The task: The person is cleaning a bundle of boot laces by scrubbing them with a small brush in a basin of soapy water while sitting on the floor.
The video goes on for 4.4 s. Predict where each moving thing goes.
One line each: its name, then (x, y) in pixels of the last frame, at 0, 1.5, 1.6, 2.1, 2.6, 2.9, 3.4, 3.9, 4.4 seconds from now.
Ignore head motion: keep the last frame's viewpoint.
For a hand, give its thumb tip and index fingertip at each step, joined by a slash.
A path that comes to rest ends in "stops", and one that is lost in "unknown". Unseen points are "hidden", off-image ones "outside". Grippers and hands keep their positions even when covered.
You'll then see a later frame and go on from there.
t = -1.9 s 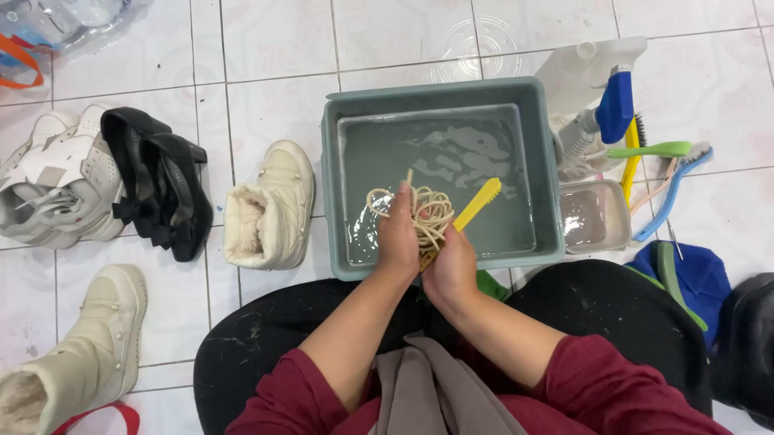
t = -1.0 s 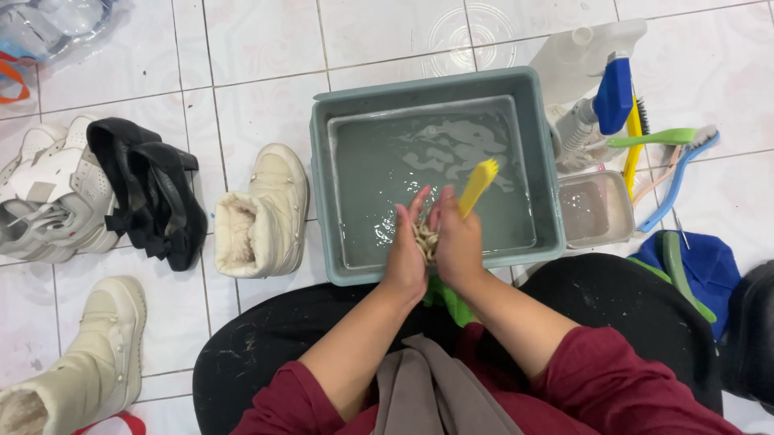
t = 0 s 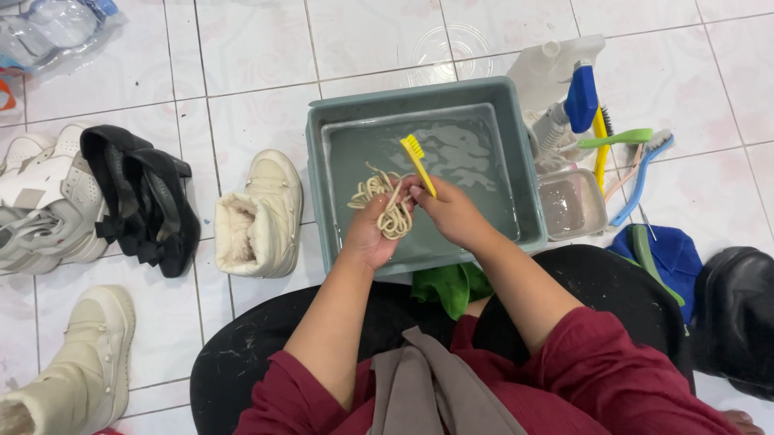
bundle of cream boot laces: (386, 203) (390, 214) (384, 213) (389, 218) (404, 227) (414, 214) (412, 219) (409, 217) (409, 211)
small yellow brush with yellow bristles: (422, 172) (548, 170) (570, 191) (564, 212) (432, 219) (426, 230) (456, 196) (446, 200) (424, 224)
left hand: (399, 194)/(399, 187) (416, 226)/(415, 205) (410, 205)/(404, 210) (365, 182)/(399, 214) (412, 193)/(422, 223) (421, 191)/(422, 219) (418, 196)/(421, 222) (408, 196)/(420, 222) (416, 195)/(421, 226)
right hand: (408, 190)/(397, 186) (523, 191)/(532, 192) (561, 210)/(577, 203) (571, 218)/(577, 218) (439, 195)/(450, 201) (435, 200)/(445, 213) (469, 170)/(479, 182) (454, 176)/(467, 186) (435, 191)/(447, 204)

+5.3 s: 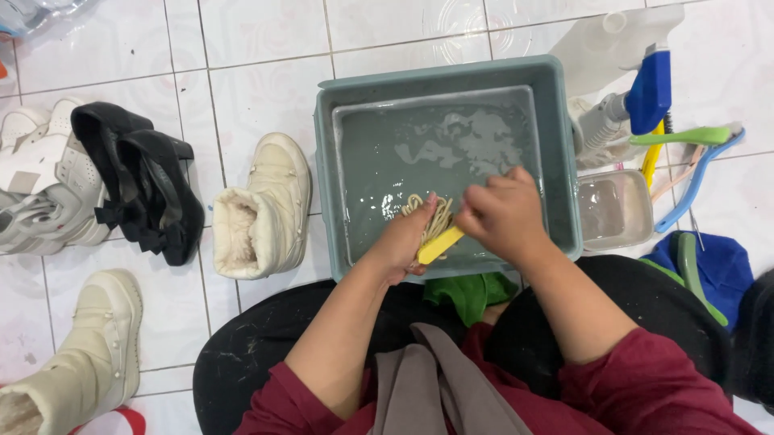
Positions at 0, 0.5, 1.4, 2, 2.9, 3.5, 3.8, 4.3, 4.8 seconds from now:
bundle of cream boot laces: (432, 219) (433, 224) (435, 229) (430, 232) (398, 197) (390, 200) (379, 199) (379, 201) (406, 204)
small yellow brush with yellow bristles: (452, 236) (495, 190) (500, 182) (461, 221) (464, 184) (445, 201) (475, 180) (439, 197) (467, 177)
left hand: (438, 194)/(445, 232) (433, 200)/(435, 232) (441, 206)/(439, 235) (444, 203)/(444, 242) (423, 189)/(424, 174) (415, 188)/(412, 181) (390, 185)/(386, 179) (394, 187)/(375, 182) (432, 196)/(425, 185)
right hand: (467, 202)/(481, 213) (514, 162)/(524, 178) (509, 161)/(520, 174) (474, 184)/(487, 198) (446, 194)/(431, 187) (423, 207)/(417, 214) (447, 189)/(441, 189) (416, 225)/(418, 217) (443, 199)/(445, 194)

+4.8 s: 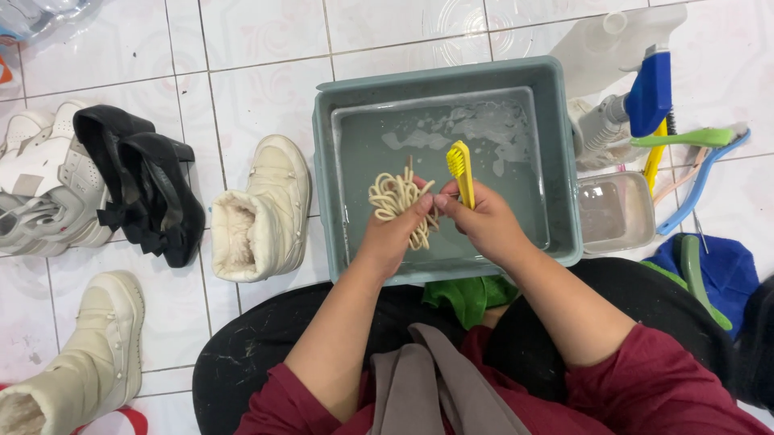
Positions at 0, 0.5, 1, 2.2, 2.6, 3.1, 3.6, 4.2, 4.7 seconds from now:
bundle of cream boot laces: (403, 205) (396, 202) (380, 216) (424, 234) (421, 234) (404, 211) (395, 211) (400, 211) (412, 206)
small yellow brush with yellow bristles: (464, 179) (547, 171) (607, 219) (456, 247) (450, 238) (464, 219) (468, 199) (465, 202) (454, 219)
left hand: (429, 198)/(423, 186) (413, 186)/(406, 192) (380, 196)/(382, 194) (430, 225)/(445, 235) (439, 234)/(439, 242) (418, 212)/(418, 220) (411, 210)/(411, 206) (419, 214)/(418, 207) (433, 221)/(423, 200)
right hand: (439, 200)/(442, 196) (571, 185)/(558, 185) (631, 239)/(613, 214) (471, 220)/(482, 227) (460, 213)/(471, 220) (480, 199)/(490, 207) (484, 185)/(496, 200) (481, 185)/(493, 197) (473, 195)/(481, 206)

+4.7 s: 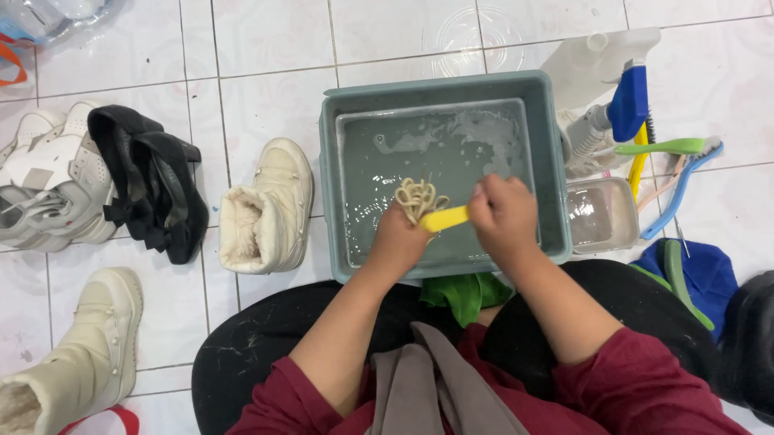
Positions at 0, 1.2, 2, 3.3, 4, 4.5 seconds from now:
bundle of cream boot laces: (417, 202) (433, 206) (435, 221) (403, 210) (395, 228) (410, 234)
small yellow brush with yellow bristles: (457, 215) (499, 175) (466, 218) (398, 235) (418, 222) (403, 218)
left hand: (437, 216)/(428, 197) (438, 223)/(430, 200) (452, 236)/(430, 185) (387, 198)/(401, 177) (373, 185)/(388, 183) (400, 199)/(408, 199)
right hand: (476, 193)/(482, 204) (514, 160)/(522, 175) (448, 222)/(442, 222) (395, 230)/(388, 203) (411, 229)/(399, 217) (420, 230)/(411, 218)

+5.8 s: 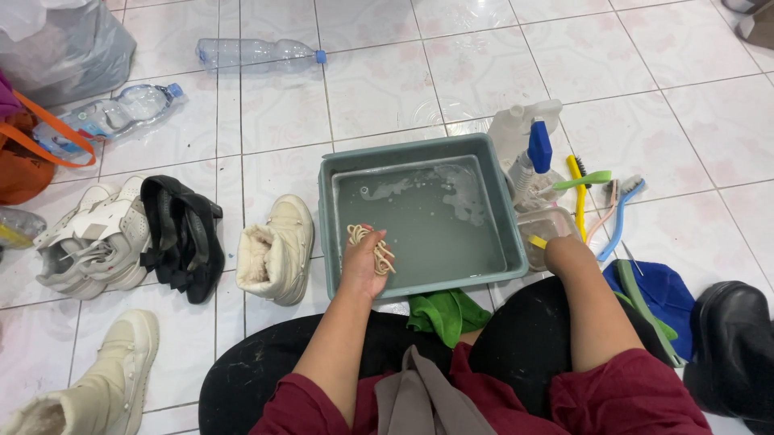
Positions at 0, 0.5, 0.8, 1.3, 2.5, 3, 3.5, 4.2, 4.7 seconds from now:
bundle of cream boot laces: (374, 248) (391, 256) (408, 269) (408, 261) (409, 266) (412, 256) (422, 241) (391, 240) (385, 241)
small yellow brush with yellow bristles: (542, 244) (465, 230) (439, 243) (432, 260) (461, 227) (450, 210) (424, 215) (407, 204) (400, 224)
left hand: (386, 232)/(371, 230) (367, 219)/(399, 242) (409, 244)/(416, 256) (410, 243)/(415, 256) (409, 246)/(422, 254) (400, 234)/(407, 236) (404, 228)/(407, 210) (380, 225)/(393, 224) (389, 230)/(392, 220)
right hand: (555, 262)/(556, 258) (465, 229)/(474, 239) (431, 234)/(441, 238) (425, 248)/(435, 254) (458, 215)/(465, 225) (449, 209)/(445, 217) (413, 230)/(411, 227) (392, 221)/(415, 215) (394, 229)/(404, 210)

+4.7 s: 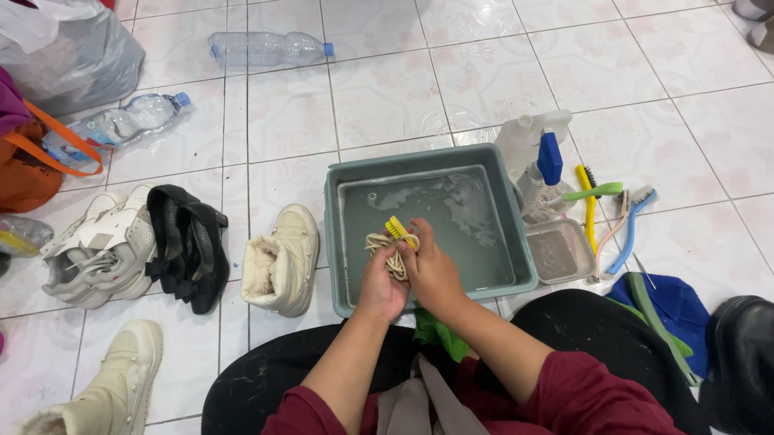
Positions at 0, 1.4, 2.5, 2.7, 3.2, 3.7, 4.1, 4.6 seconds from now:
bundle of cream boot laces: (391, 254) (408, 262) (390, 256) (376, 249) (376, 251) (406, 262) (409, 272) (408, 264)
small yellow brush with yellow bristles: (405, 237) (437, 221) (412, 252) (388, 285) (387, 286) (427, 226) (406, 239) (415, 229)
left hand: (394, 242)/(397, 232) (413, 251)/(409, 239) (383, 237)/(392, 240) (371, 232)/(382, 238) (372, 233)/(377, 237) (418, 247)/(415, 241) (432, 278)/(419, 250) (409, 242)/(411, 237)
right hand: (400, 242)/(409, 222) (412, 242)/(420, 236) (407, 260)/(401, 243) (389, 286)/(375, 260) (386, 292)/(376, 267) (417, 248)/(425, 232) (419, 261)/(415, 250) (411, 250)/(411, 244)

